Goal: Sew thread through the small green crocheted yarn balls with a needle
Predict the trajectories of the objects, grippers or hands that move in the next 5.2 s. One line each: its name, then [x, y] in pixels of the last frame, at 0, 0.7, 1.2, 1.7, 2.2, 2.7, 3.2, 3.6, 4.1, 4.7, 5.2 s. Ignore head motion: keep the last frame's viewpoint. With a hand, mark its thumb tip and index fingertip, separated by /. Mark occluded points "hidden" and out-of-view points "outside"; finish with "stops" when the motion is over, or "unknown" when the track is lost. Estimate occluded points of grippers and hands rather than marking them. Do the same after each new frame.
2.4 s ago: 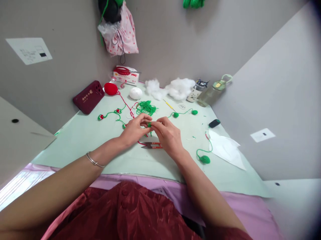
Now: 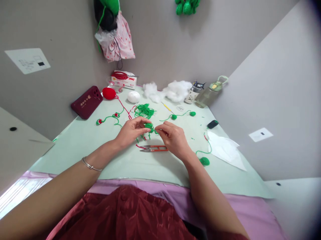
small green crocheted ball: [149, 126] [150, 128] [150, 129] [149, 130] [150, 133] [153, 137] [150, 136] [149, 135] [151, 135] [143, 121] [147, 125]
orange-handled thread snips: [154, 149] [154, 149] [154, 149] [154, 149] [154, 149] [154, 149] [154, 149] [154, 149] [154, 149] [158, 141] [158, 127]
curled green yarn strand: [153, 131] hidden hidden hidden hidden [159, 132] [154, 132] [157, 131] [160, 131] [153, 131] [152, 131]
left hand: [153, 130]/[151, 124] [154, 133]/[151, 125] [155, 134]/[149, 126] [154, 134]/[149, 129] [155, 139]/[152, 136] [157, 137]/[154, 136] [155, 132]/[155, 135] [153, 132]/[149, 132] [154, 134]/[156, 132] [146, 122]/[147, 115] [150, 129]/[152, 118]
right hand: [159, 130]/[155, 133] [154, 130]/[154, 132] [153, 131]/[154, 133] [155, 132]/[150, 126] [153, 129]/[153, 132] [174, 118]/[175, 122] [158, 134]/[155, 138] [159, 127]/[157, 131] [161, 122]/[161, 126] [160, 140]/[157, 144] [158, 128]/[157, 133]

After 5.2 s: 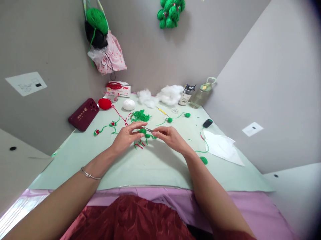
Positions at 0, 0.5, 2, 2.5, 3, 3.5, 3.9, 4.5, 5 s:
small green crocheted ball: [142, 131] [143, 133] [148, 133] [149, 130] [143, 132] [145, 129] [154, 111] [149, 108] [149, 108]
orange-handled thread snips: [153, 132] [153, 132] [154, 158] stops
black thread spool: [208, 123] [208, 123] [208, 123] [208, 123] [208, 123] [208, 123] [208, 123] [199, 116] [161, 120]
left hand: [145, 134]/[147, 124] [146, 136]/[148, 125] [146, 130]/[148, 128] [146, 133]/[146, 126] [146, 134]/[143, 130] [146, 131]/[142, 128] [145, 130]/[142, 129] [146, 132]/[144, 131] [150, 124]/[147, 122]
right hand: [153, 133]/[153, 138] [152, 134]/[153, 138] [148, 138]/[145, 131] [152, 130]/[148, 133] [149, 132]/[144, 134] [158, 118]/[156, 121] [170, 108]/[169, 106] [195, 117]/[198, 115] [165, 123]/[164, 117]

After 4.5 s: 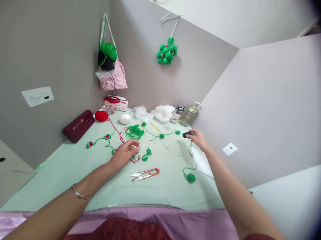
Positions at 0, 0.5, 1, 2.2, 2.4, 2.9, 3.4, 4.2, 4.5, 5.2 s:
black thread spool: [188, 135] [159, 137] [153, 141] [142, 137] [144, 139] [131, 130] [135, 133] [139, 136] [122, 127] [138, 140]
left hand: [141, 147]/[139, 145] [146, 140]/[143, 138] [145, 141]/[145, 142] [134, 137]/[132, 139] [135, 137]/[133, 140] [124, 130]/[121, 133] [127, 131]/[124, 135] [131, 135]/[129, 137] [115, 126]/[112, 129] [130, 134]/[129, 139]
right hand: [184, 135]/[187, 134] [159, 140]/[158, 134] [149, 145]/[152, 137] [182, 131]/[185, 124] [148, 145]/[146, 135] [188, 133]/[190, 130] [165, 133]/[162, 137] [152, 142]/[149, 144] [178, 131]/[176, 131] [153, 140]/[150, 141]

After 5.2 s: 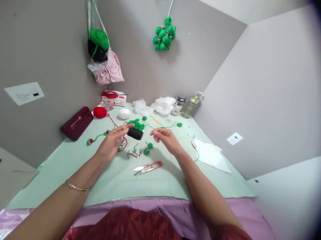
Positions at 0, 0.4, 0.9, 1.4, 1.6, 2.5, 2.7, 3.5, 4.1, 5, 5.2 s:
orange-handled thread snips: [148, 167] [148, 167] [148, 167] [148, 167] [148, 167] [150, 148] [147, 145] [145, 161] stops
black thread spool: [135, 133] [129, 126] [111, 119] [137, 136] [115, 123] [121, 132] [124, 133] [140, 138] [195, 128] [199, 135] [199, 135]
left hand: [129, 128]/[128, 133] [123, 124]/[122, 128] [106, 119]/[103, 123] [131, 130]/[129, 135] [110, 122]/[107, 125] [116, 124]/[117, 127] [118, 125]/[120, 129] [133, 132]/[134, 136] [131, 147]/[127, 148] [144, 128]/[141, 130] [146, 134]/[144, 135]
right hand: [154, 133]/[151, 134] [161, 132]/[159, 122] [170, 124]/[168, 124] [150, 137]/[146, 136] [171, 122]/[169, 125] [149, 146]/[149, 151] [143, 147]/[144, 148] [149, 141]/[142, 137] [196, 129]/[199, 126] [188, 136]/[186, 137] [177, 132]/[177, 134]

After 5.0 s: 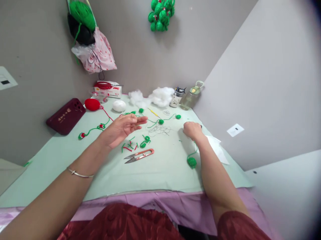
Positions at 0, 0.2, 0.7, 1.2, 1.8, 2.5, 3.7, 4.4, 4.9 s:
length of thin black thread: [160, 130] [160, 131] [160, 131] [160, 131] [154, 131] [150, 138] [149, 137] [151, 135] [146, 139]
left hand: [137, 121]/[134, 123] [140, 127]/[138, 129] [144, 131]/[145, 133] [141, 131]/[143, 132] [144, 133]/[145, 134] [148, 136]/[149, 137] [148, 133]/[147, 137] [144, 134]/[142, 134] [143, 132]/[141, 134]
right hand: [186, 129]/[184, 130] [174, 125]/[174, 127] [149, 131]/[150, 133] [180, 128]/[180, 130] [162, 126]/[162, 128] [150, 128]/[151, 131] [147, 130]/[147, 132] [155, 135]/[150, 121] [146, 138]/[144, 141]

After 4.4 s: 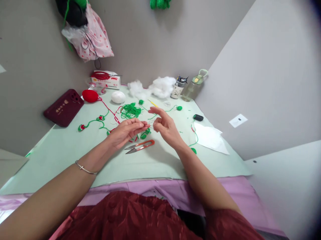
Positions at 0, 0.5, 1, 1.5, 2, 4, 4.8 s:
length of thin black thread: [151, 126] [147, 129] [153, 128] [153, 128] [153, 129] [164, 123] hidden
left hand: [144, 125]/[142, 125] [143, 123]/[141, 125] [138, 117]/[146, 123] [139, 117]/[148, 124] [148, 124]/[150, 129] unknown
right hand: [155, 125]/[150, 111] [146, 129]/[144, 132] [153, 121]/[152, 125] [154, 121]/[153, 125] [152, 123]/[151, 127] [191, 106]/[191, 105] unknown

